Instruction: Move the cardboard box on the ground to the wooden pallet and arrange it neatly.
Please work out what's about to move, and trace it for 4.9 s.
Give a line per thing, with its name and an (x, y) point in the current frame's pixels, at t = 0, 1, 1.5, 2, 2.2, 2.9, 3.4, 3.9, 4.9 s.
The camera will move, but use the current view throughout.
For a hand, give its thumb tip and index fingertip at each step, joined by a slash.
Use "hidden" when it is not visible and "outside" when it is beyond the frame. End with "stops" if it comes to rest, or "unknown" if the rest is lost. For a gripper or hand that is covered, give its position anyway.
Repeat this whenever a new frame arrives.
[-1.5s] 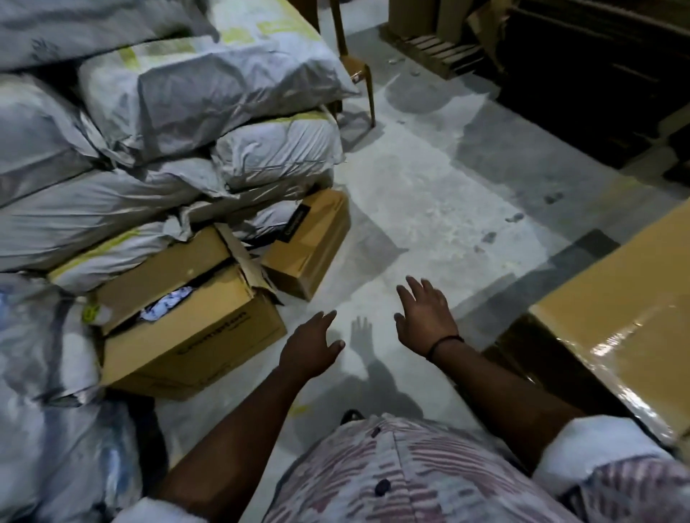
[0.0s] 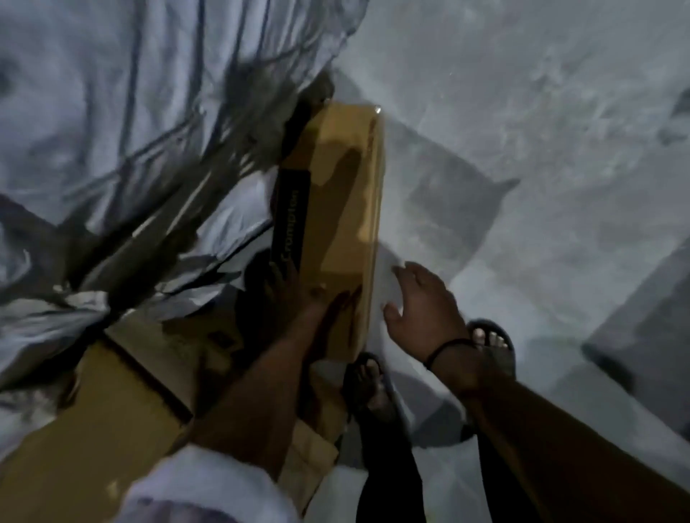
taped cardboard box with striped print: (329, 226) (435, 227) (560, 232) hidden hidden hidden hidden hidden hidden
left hand: (321, 281)/(282, 265) (410, 256)/(364, 225) (602, 255)/(476, 174) unknown
right hand: (385, 304)/(394, 266) (438, 260)/(480, 222) (607, 228)/(667, 168) unknown

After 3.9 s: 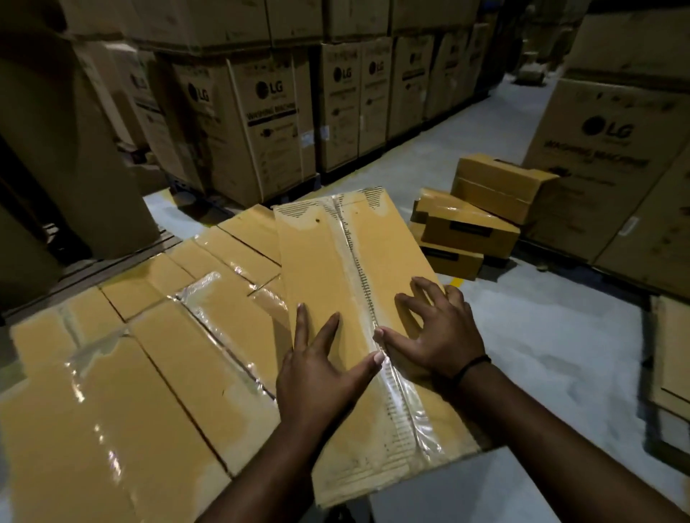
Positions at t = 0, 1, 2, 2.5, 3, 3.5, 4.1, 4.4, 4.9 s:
taped cardboard box with striped print: (373, 329) (334, 218) (329, 271) (334, 283) stops
left hand: (386, 354)/(336, 305) (346, 226)/(312, 222) (351, 348)/(310, 322) (347, 375)/(318, 338) (346, 373)/(316, 336) (343, 368)/(314, 335) (339, 373)/(316, 335) (339, 374)/(316, 337) (339, 375)/(318, 341)
right hand: (383, 329)/(399, 297) (340, 218)/(341, 213) (353, 293)/(340, 280) (385, 321)/(371, 294) (389, 320)/(374, 299) stops

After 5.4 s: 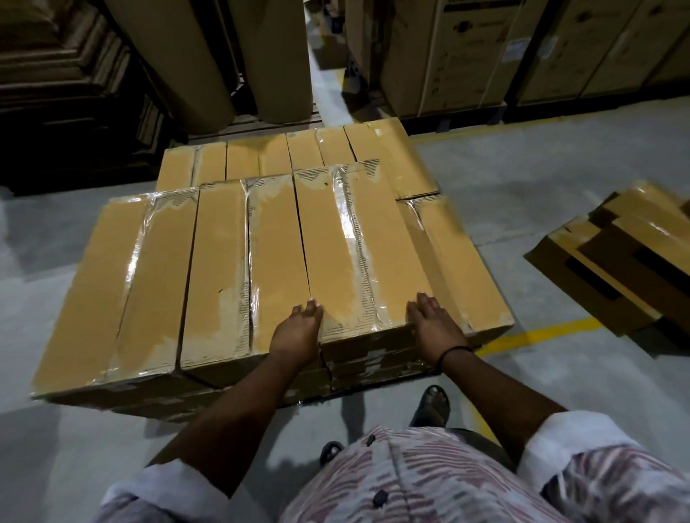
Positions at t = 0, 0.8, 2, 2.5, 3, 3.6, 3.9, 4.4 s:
taped cardboard box with striped print: (357, 250) (358, 251) (392, 244) stops
left hand: (314, 348)/(319, 305) (324, 350)/(320, 307) outside/(661, 307) outside outside outside outside outside
right hand: (421, 324)/(413, 296) (423, 340)/(412, 305) outside outside outside outside outside outside

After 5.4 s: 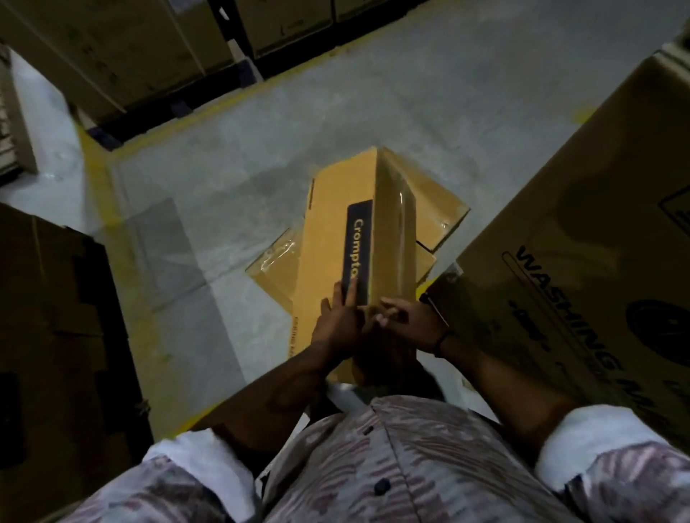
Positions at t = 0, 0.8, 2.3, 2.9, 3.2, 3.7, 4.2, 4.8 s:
Crompton cardboard fan box: (354, 259) (323, 288) (102, 428) outside outside outside outside outside
left hand: (378, 319)/(350, 280) (289, 299)/(260, 279) outside outside outside outside outside outside
right hand: (382, 323)/(385, 302) (325, 284)/(358, 260) outside outside outside outside outside outside

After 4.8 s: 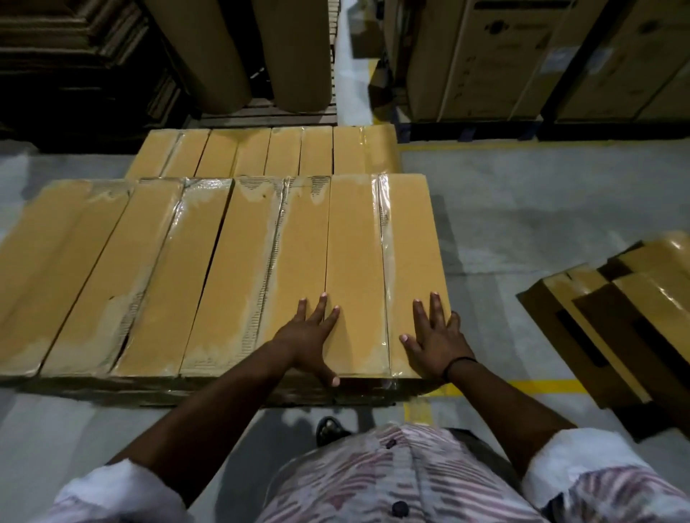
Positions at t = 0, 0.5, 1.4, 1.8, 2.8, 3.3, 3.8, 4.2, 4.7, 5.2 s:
Crompton cardboard fan box: (386, 275) (376, 268) (378, 268) (379, 267) (379, 269) (378, 267) (380, 268) (374, 269) (368, 269) (368, 269)
left hand: (332, 386)/(335, 305) (328, 387)/(344, 331) (329, 379)/(344, 330) (328, 378)/(343, 329) (359, 381)/(338, 351) (359, 382)/(333, 358) (379, 344)/(345, 334) (409, 326)/(395, 307) (472, 322)/(460, 302) (663, 343)/(635, 320)
right hand: (403, 336)/(418, 301) (433, 381)/(447, 338) (458, 370)/(452, 344) (461, 372)/(451, 344) (397, 379)/(414, 355) (385, 379)/(406, 342) (404, 330)/(419, 338) (424, 331)/(435, 329) (485, 322)/(493, 322) outside

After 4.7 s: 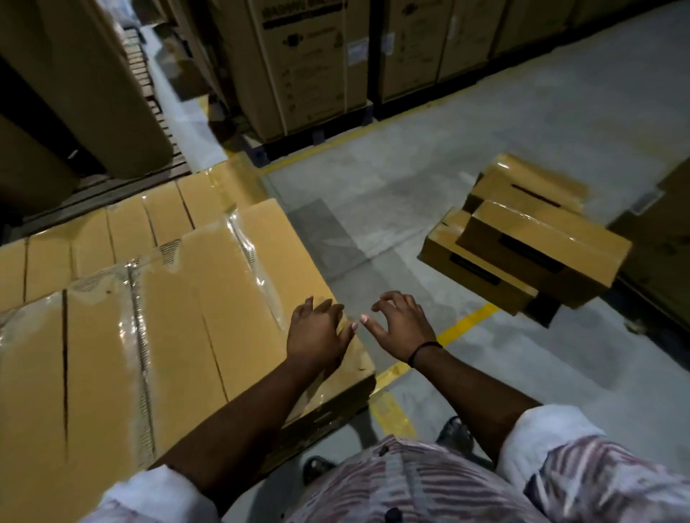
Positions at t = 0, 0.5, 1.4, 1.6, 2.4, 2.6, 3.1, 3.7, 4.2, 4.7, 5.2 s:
Crompton cardboard fan box: (544, 246) (544, 246) (544, 246) (532, 241) (507, 279) (504, 283) (478, 248) (374, 201) (331, 183) (273, 137) (227, 123)
left hand: (358, 321)/(344, 306) (500, 262)/(478, 251) (570, 189)/(549, 197) (563, 186)/(546, 194) (563, 220)/(531, 230) (557, 221)/(527, 228) (537, 162)/(497, 173) (441, 123)/(392, 128) (364, 96)/(319, 102) (292, 37)/(248, 42) (219, 25)/(178, 31)
right hand: (369, 316)/(379, 309) (533, 258)/(537, 262) (608, 187)/(612, 194) (606, 173)/(609, 179) (562, 212)/(552, 199) (555, 216)/(546, 203) (537, 167)/(524, 156) (436, 124)/(426, 112) (359, 96)/(354, 89) (287, 44)/(280, 44) (219, 29)/(216, 31)

